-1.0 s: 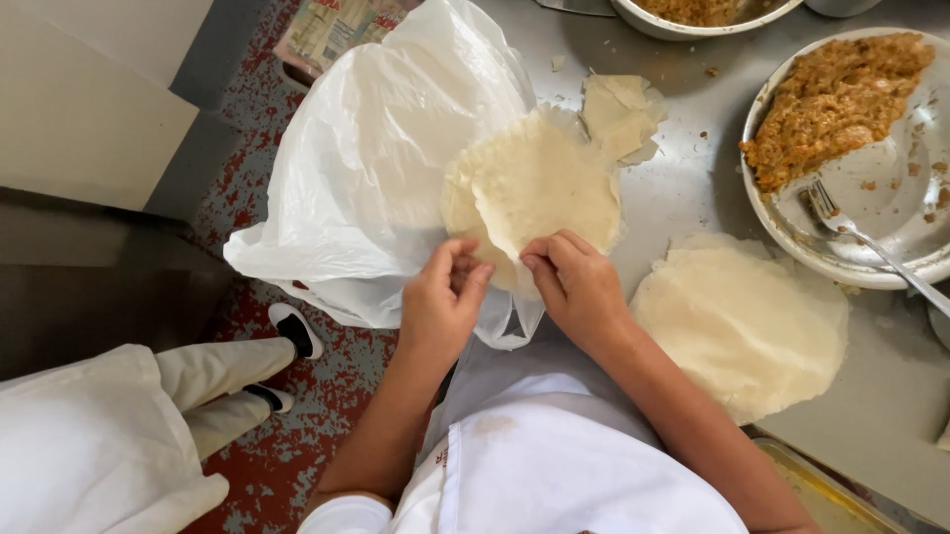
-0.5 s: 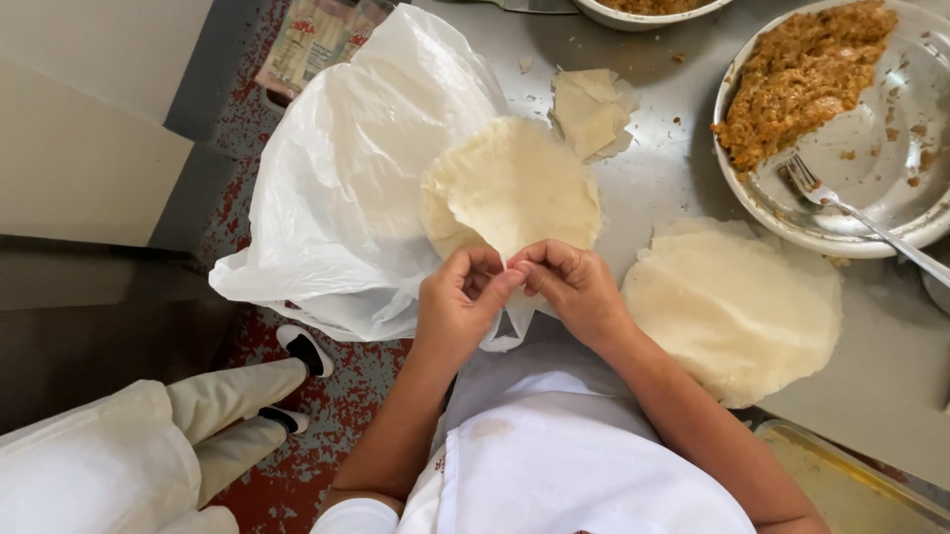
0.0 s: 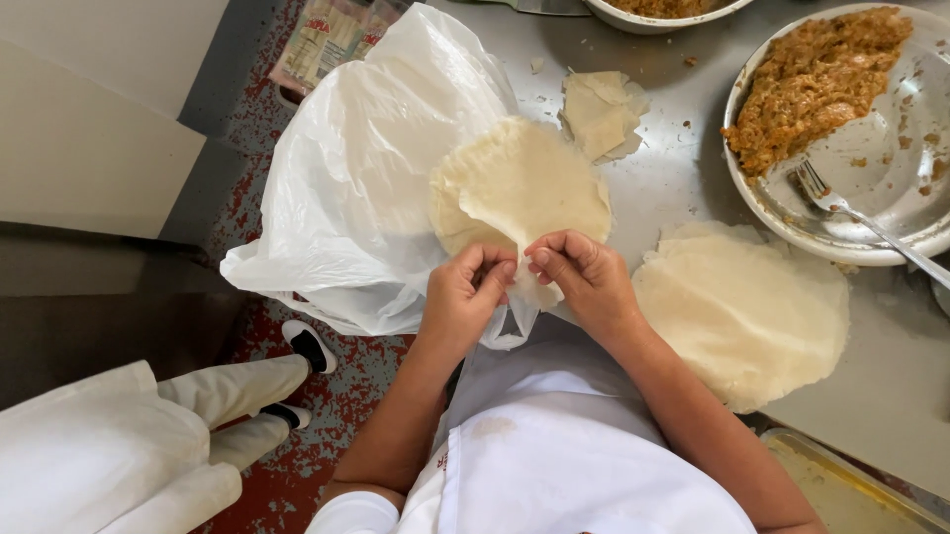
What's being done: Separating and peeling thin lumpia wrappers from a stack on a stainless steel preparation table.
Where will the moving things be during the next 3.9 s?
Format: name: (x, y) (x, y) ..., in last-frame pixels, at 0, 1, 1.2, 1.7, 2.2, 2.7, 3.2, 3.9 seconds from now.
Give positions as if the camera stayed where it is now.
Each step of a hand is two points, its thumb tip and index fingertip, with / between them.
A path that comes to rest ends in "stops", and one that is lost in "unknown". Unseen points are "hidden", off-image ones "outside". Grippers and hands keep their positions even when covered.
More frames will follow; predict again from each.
thin round lumpia wrapper: (534, 205) (542, 207) (546, 214) (566, 235) (592, 250) (592, 255) (590, 260) (601, 268)
left hand: (510, 263)/(514, 265) (521, 263)/(505, 237) (513, 259)/(513, 244) (534, 252)/(518, 228) (583, 241)/(584, 234) (564, 223)/(563, 220) (544, 231)/(544, 229) (557, 225)/(557, 225)
right hand: (539, 252)/(533, 258) (554, 264)/(550, 249) (559, 262)/(556, 241) (552, 262)/(543, 255) (599, 260)/(591, 252) (619, 264)/(608, 252) (615, 246)/(614, 232) (657, 247)/(658, 250)

